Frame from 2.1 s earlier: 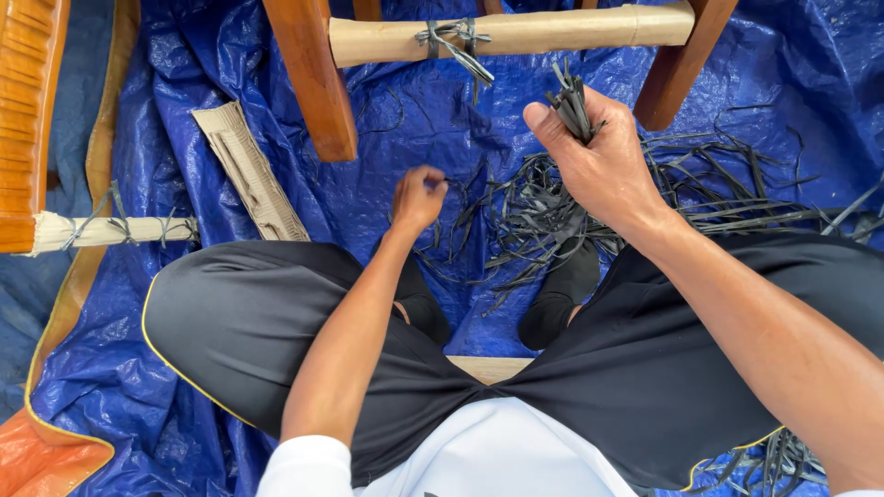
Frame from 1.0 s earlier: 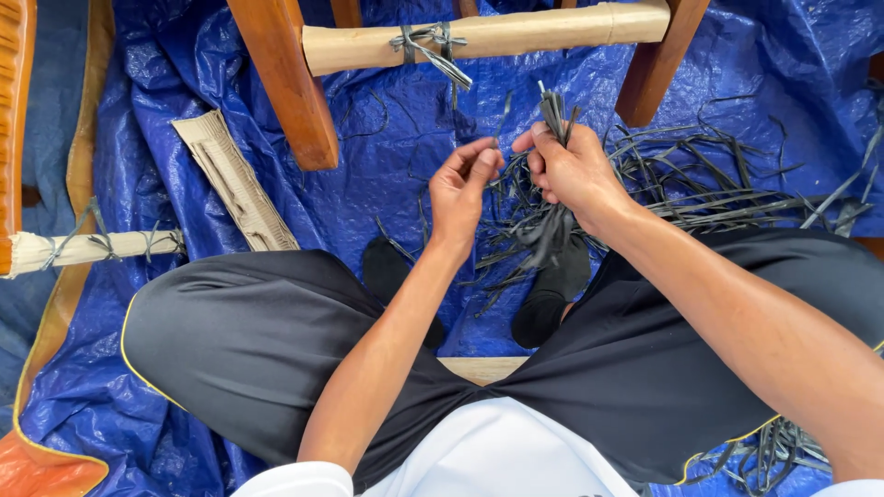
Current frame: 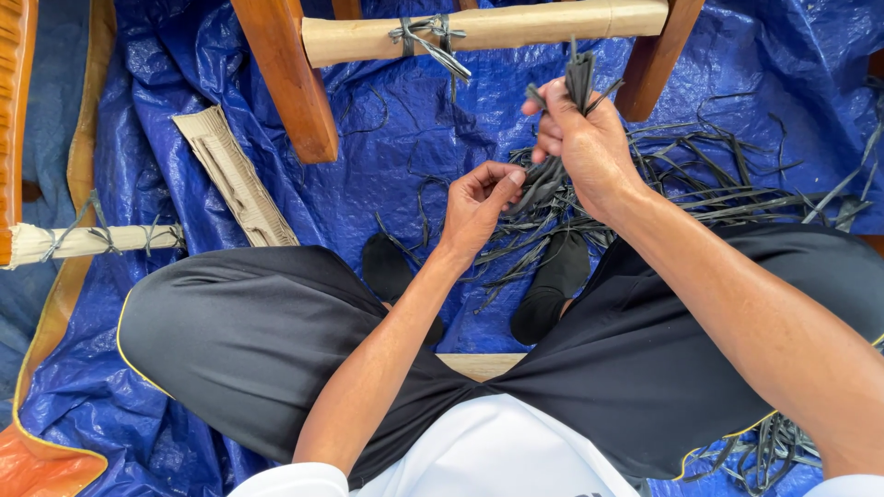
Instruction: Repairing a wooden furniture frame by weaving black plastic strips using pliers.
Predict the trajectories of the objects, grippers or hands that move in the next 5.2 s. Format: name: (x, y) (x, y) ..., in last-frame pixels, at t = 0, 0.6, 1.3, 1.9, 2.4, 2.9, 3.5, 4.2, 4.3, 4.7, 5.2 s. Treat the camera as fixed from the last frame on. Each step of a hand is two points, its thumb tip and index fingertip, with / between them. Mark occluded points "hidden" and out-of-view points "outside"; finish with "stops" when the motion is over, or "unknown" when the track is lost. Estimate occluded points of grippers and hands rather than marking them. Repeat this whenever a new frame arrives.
bundle of black plastic strips: (572, 117) (598, 97) (545, 122) (548, 122) (567, 117) (559, 122) (569, 115) (594, 115) (596, 114) (596, 110) (573, 114)
black plastic strip: (392, 239) (388, 230) (492, 131) (503, 113) (524, 98) hidden hidden hidden hidden hidden hidden
black plastic strip: hidden (457, 245) (457, 245) (457, 245) (454, 233) (467, 137) (532, 108) (572, 85) (572, 83) (575, 81) hidden
black plastic strip: hidden (444, 180) (444, 180) (444, 180) (444, 180) (444, 180) (444, 180) (444, 180) (444, 180) (457, 192) (473, 172)
left hand: (517, 175)/(523, 175) (412, 229)/(398, 220) (494, 143)/(495, 127) (470, 161)/(472, 161) (461, 238)/(460, 234) (440, 138)/(439, 117) (484, 165)/(489, 144) (446, 200)/(441, 193) (446, 206)/(443, 199) (477, 223)/(472, 213) (465, 166)/(455, 153)
right hand: (549, 81)/(523, 111) (562, 74)/(589, 111) (512, 117)/(513, 130) (511, 117)/(531, 142) (532, 100)/(540, 137) (519, 111)/(552, 146) (534, 104)/(521, 131) (567, 84)/(561, 130) (566, 83)/(561, 132) (569, 88)/(556, 125) (534, 93)/(562, 128)

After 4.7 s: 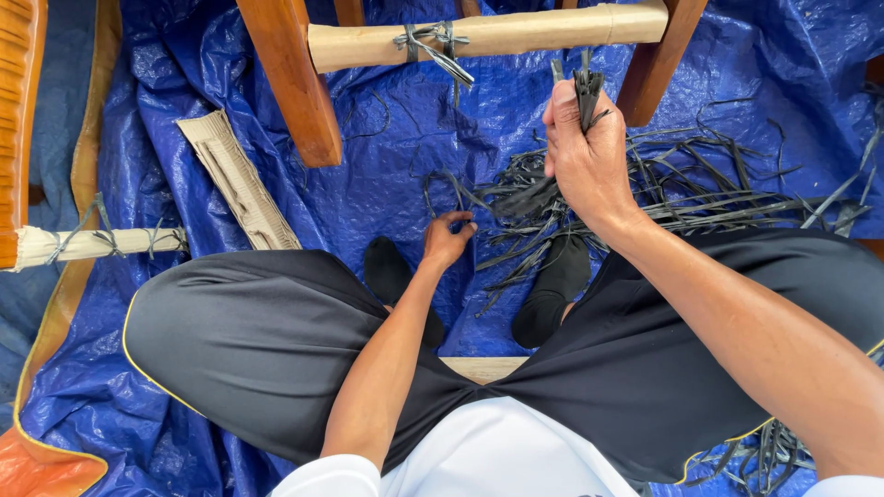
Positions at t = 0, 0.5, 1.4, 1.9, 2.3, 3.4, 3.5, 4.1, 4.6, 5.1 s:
bundle of black plastic strips: (587, 110) (565, 115) (533, 129) (515, 135) (535, 108) (545, 95) (543, 90) (494, 140) (489, 128) (488, 107)
black plastic strip: (453, 193) (468, 173) (441, 116) (462, 122) (456, 144) (457, 132) (458, 127) (452, 129) (419, 104) (437, 106)
left hand: (474, 225)/(469, 215) (461, 168)/(451, 155) (400, 119)/(401, 105) (448, 125)/(455, 100) (427, 101)/(439, 99) (435, 123)/(442, 108) (431, 124)/(438, 113) (454, 139)/(442, 126) (401, 102)/(401, 94) (444, 120)/(433, 114)
right hand: (560, 89)/(549, 125) (527, 94)/(554, 128) (505, 130)/(519, 137) (482, 127)/(485, 143) (496, 98)/(493, 115) (512, 73)/(507, 107) (512, 72)/(512, 96) (475, 142)/(477, 128) (451, 125)/(470, 140) (443, 106)/(459, 104)

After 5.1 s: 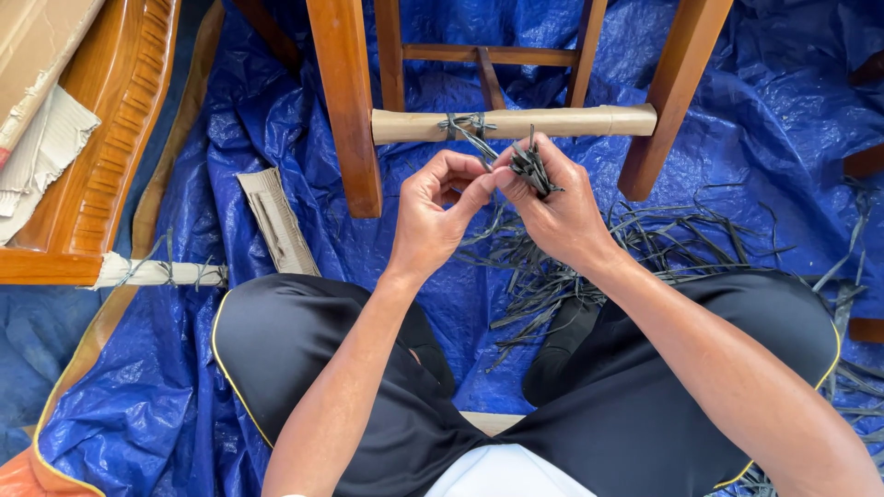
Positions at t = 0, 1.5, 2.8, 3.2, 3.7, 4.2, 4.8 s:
bundle of black plastic strips: (533, 173) (700, 130) (706, 158) (785, 167) (842, 174) (815, 169) (782, 167)
left hand: (495, 180)/(485, 175) (401, 254)/(412, 249) (650, 194)/(638, 201) (643, 211)/(631, 205) (580, 334)/(581, 315) (496, 252)/(495, 248) (543, 293)/(547, 289)
right hand: (497, 169)/(508, 169) (674, 102)/(663, 128) (659, 144)/(680, 138) (761, 146)/(728, 189) (816, 151)/(788, 180) (791, 145)/(755, 178) (757, 144)/(723, 175)

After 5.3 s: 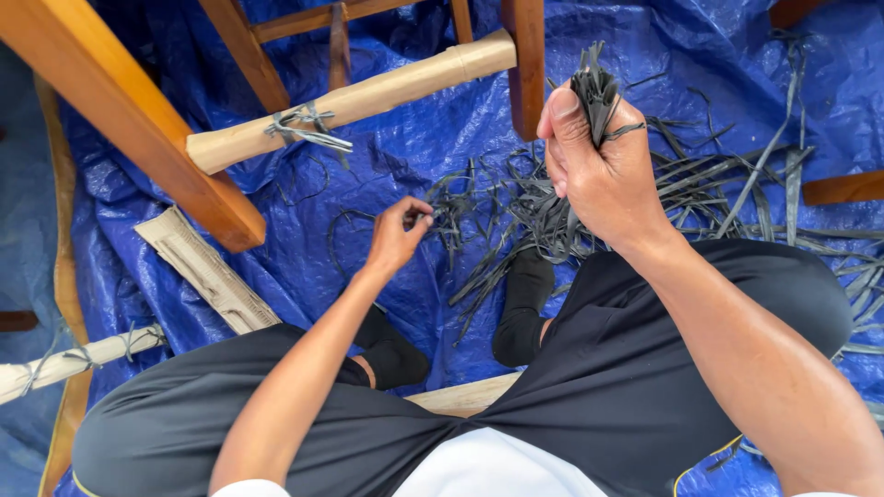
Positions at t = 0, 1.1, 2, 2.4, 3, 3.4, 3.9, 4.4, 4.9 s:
bundle of black plastic strips: (597, 110) (481, 192) (461, 161) (446, 177) (429, 188) (414, 203) (403, 215) (454, 143) (479, 127)
small tangle of black plastic strips: (449, 210) (402, 211) (383, 177) (352, 177) (338, 186) (322, 191) (317, 190) (363, 216) (346, 214)
left hand: (429, 217)/(426, 208) (411, 263)/(422, 241) (434, 245)/(379, 218) (430, 244)/(425, 230) (358, 185)/(385, 186) (358, 182)/(367, 185) (366, 183)/(362, 189) (408, 219)/(393, 222) (398, 211)/(385, 214)
right hand: (557, 98)/(551, 141) (465, 148)/(425, 166) (432, 150)/(421, 172) (416, 171)/(414, 192) (402, 186)/(410, 194) (399, 206)/(403, 214) (402, 222)/(386, 215) (412, 135)/(405, 146) (449, 115)/(435, 146)

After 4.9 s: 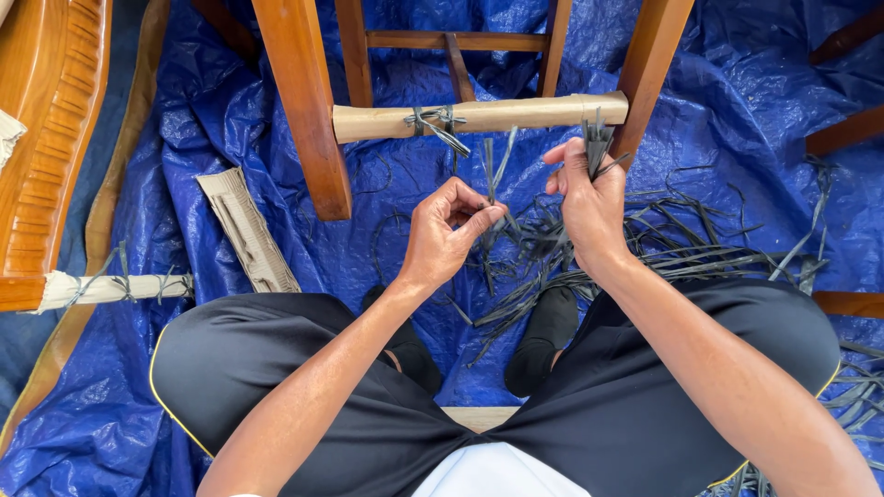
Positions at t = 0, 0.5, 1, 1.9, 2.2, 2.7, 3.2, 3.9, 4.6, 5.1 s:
bundle of black plastic strips: (595, 156) (572, 165) (594, 159) (552, 170) (558, 169) (568, 172) (580, 195) (639, 181) (635, 147) (594, 158)
small tangle of black plastic strips: (493, 193) (511, 205) (496, 202) (513, 220) hidden hidden hidden hidden hidden hidden
black plastic strip: hidden hidden hidden hidden hidden hidden (456, 232) (456, 232) (460, 235) (515, 213)
left hand: (499, 210)/(485, 211) (509, 221)/(505, 201) (491, 189)/(503, 185) (507, 200)/(516, 199) (500, 188)/(503, 174) (528, 164)/(518, 165) (593, 245)/(584, 211) (472, 270)/(468, 257) (452, 258)/(457, 241) (517, 216)/(512, 197)
right hand: (573, 140)/(547, 164) (542, 146)/(523, 165) (576, 140)/(554, 179) (522, 165)/(515, 187) (533, 160)/(529, 183) (546, 165)/(527, 173) (607, 128)/(592, 165) (662, 104)/(647, 143) (608, 129)/(603, 164) (553, 145)/(571, 182)

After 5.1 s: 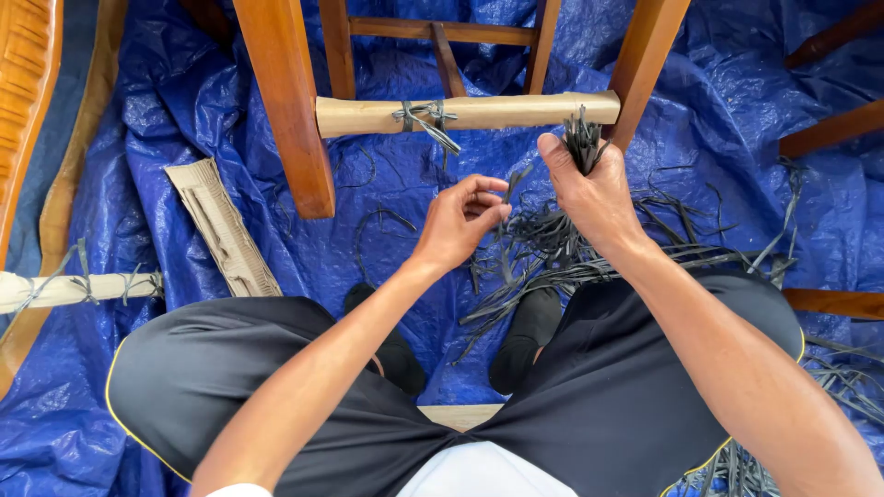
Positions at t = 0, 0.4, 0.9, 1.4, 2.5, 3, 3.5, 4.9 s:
bundle of black plastic strips: (583, 152) (579, 163) (583, 148) (583, 144) (567, 176) (579, 202) (643, 172) (564, 172)
black plastic strip: (507, 207) (510, 193) (536, 222) (532, 215) hidden hidden hidden hidden
curved black plastic strip: (365, 221) (365, 221) (365, 221) (365, 221) (365, 221) (365, 221) (375, 222) (532, 201)
left hand: (505, 211)/(499, 191) (508, 168)/(498, 159) (529, 196)/(522, 189) (524, 175)/(525, 182) (571, 214)/(566, 225) (528, 237)/(515, 229) (404, 247)/(392, 230) (527, 199)/(519, 189)
right hand: (543, 138)/(560, 176) (526, 163)/(530, 159) (553, 133)/(553, 149) (551, 135)/(554, 138) (583, 119)/(564, 146) (616, 111)/(599, 148) (653, 107)/(633, 145) (524, 168)/(537, 165)

